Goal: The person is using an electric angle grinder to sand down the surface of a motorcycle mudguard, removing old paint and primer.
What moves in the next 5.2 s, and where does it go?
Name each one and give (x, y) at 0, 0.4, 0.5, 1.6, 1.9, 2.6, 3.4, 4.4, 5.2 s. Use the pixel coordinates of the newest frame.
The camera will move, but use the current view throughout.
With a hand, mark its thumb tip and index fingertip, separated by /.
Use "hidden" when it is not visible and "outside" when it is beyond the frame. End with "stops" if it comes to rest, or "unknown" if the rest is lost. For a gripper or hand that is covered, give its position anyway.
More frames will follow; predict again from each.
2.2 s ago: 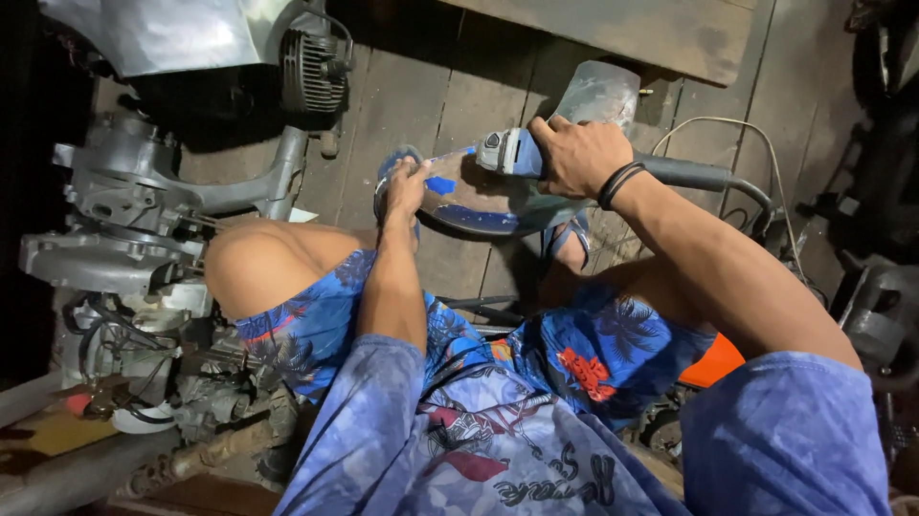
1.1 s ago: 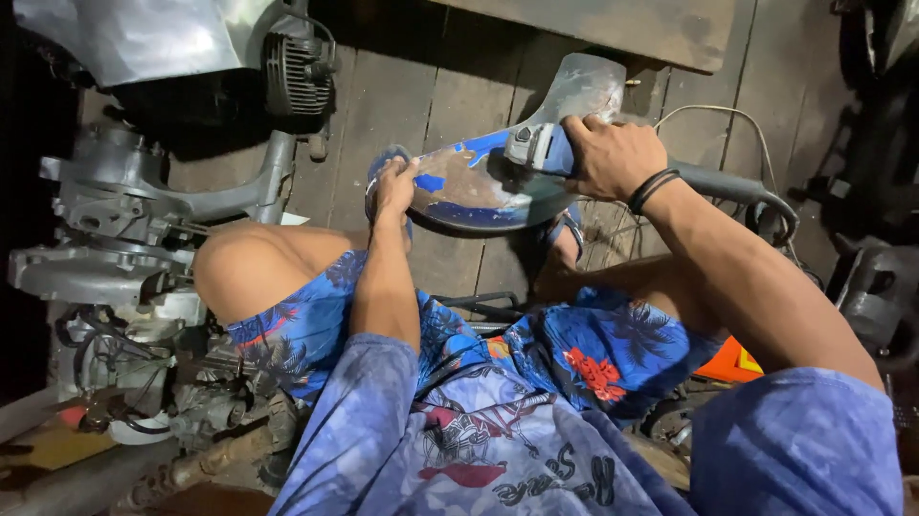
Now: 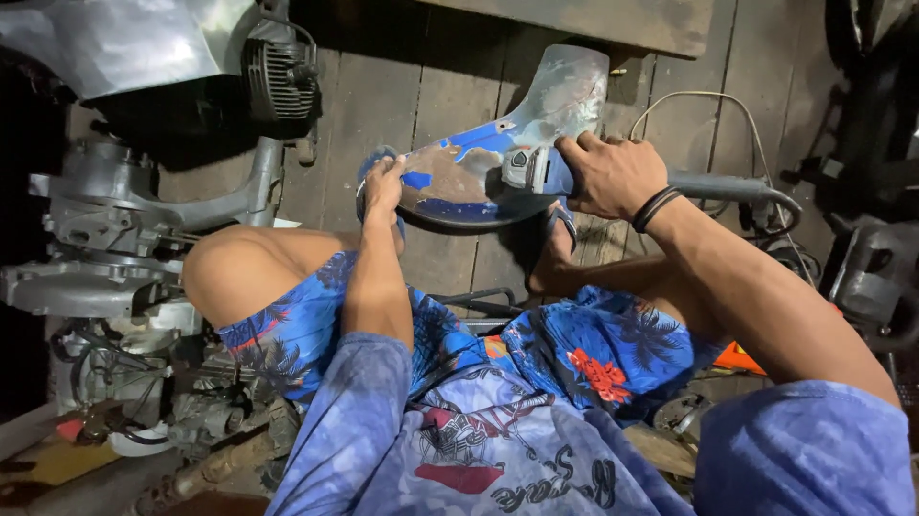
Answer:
blue and grey angle grinder: (557, 172) (580, 161) (586, 158) (595, 157) (596, 153) (595, 168) (602, 165) (592, 167) (570, 172)
right hand: (570, 203)/(567, 147) (578, 196)/(593, 138) (583, 192)/(601, 135) (589, 192)/(609, 135) (591, 191)/(612, 135) (592, 202)/(611, 143) (597, 201)/(620, 144) (594, 200)/(610, 146) (583, 203)/(581, 147)

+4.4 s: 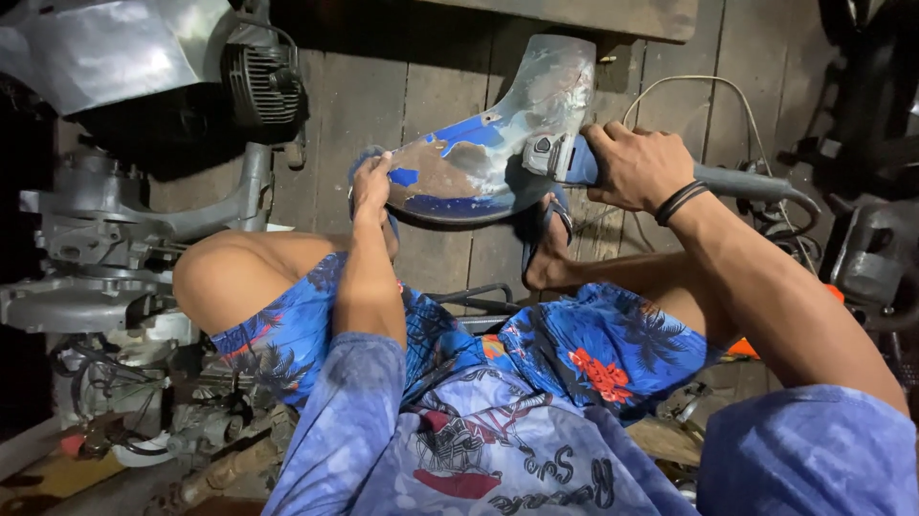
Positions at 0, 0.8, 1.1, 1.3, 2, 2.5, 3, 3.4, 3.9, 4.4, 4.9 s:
blue and grey angle grinder: (580, 161) (558, 167) (549, 170) (543, 170) (571, 164) (593, 145) (557, 164) (545, 164) (571, 137) (558, 133) (550, 132)
right hand: (584, 194)/(597, 139) (572, 198)/(567, 141) (562, 201)/(554, 142) (558, 202)/(547, 140) (578, 197)/(579, 140) (591, 183)/(614, 125) (568, 198)/(570, 142) (558, 197)/(555, 142) (574, 177)/(587, 113) (556, 169)/(574, 111) (551, 172)/(565, 111)

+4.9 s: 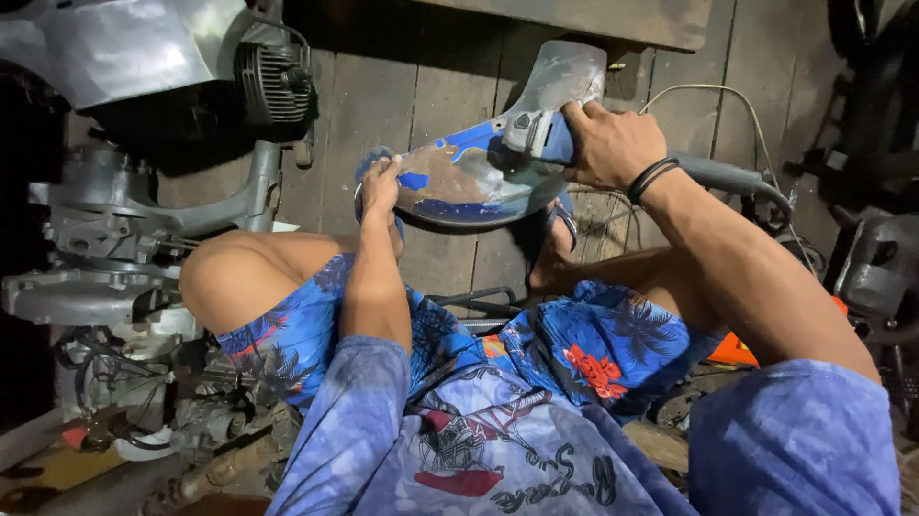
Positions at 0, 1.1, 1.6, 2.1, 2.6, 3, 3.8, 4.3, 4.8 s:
blue and grey angle grinder: (559, 138) (586, 110) (600, 106) (610, 120) (618, 121) (618, 125) (582, 123) (569, 126) (554, 128)
right hand: (559, 177)/(574, 117) (582, 150)/(608, 88) (595, 146)/(623, 83) (606, 162)/(632, 92) (614, 161)/(642, 93) (613, 163)/(640, 104) (580, 159)/(597, 91) (571, 164)/(586, 101) (558, 167)/(572, 108)

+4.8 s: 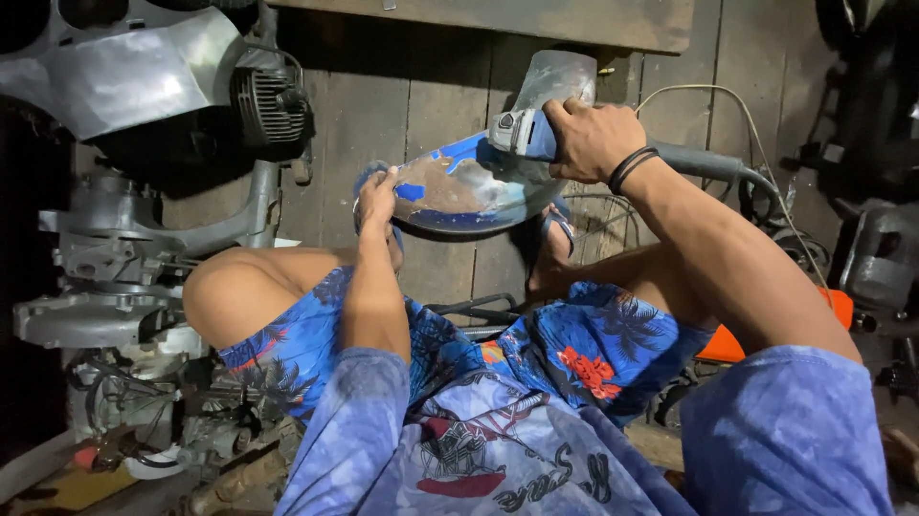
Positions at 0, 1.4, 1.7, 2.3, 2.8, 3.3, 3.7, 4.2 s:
blue and grey angle grinder: (541, 136) (488, 153) (486, 151) (482, 154) (492, 147) (491, 145) (483, 149) (478, 155)
motorcycle mudguard with patchy blue paint: (497, 175) (484, 189) stops
right hand: (548, 173)/(558, 116) (509, 179)/(500, 129) (506, 181)/(500, 131) (504, 182)/(494, 131) (510, 178)/(502, 122) (509, 175)/(504, 122) (503, 181)/(496, 127) (503, 182)/(491, 134)

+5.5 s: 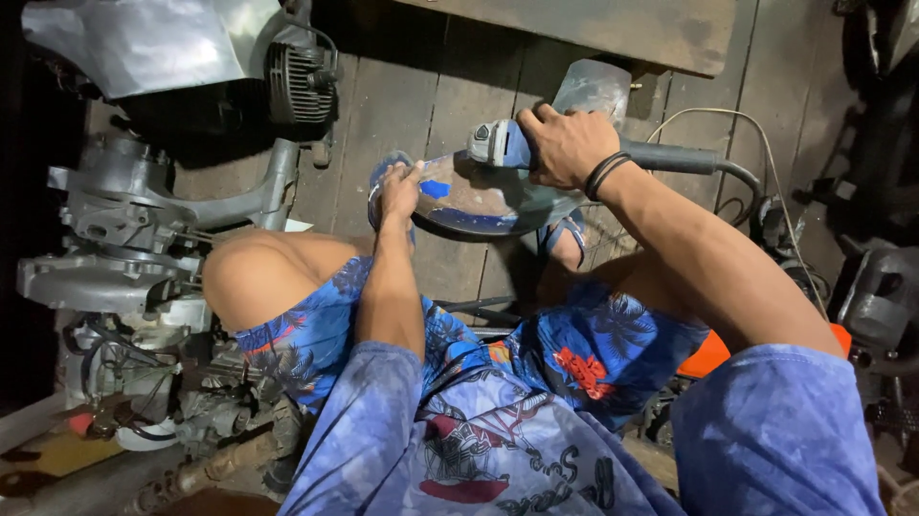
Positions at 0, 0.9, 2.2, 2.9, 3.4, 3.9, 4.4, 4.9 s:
right hand: (535, 176)/(532, 121) (552, 167)/(547, 108) (525, 181)/(524, 133) (529, 175)/(525, 127) (528, 175)/(523, 125) (532, 170)/(529, 119) (530, 168)/(526, 121) (526, 167)/(522, 123)

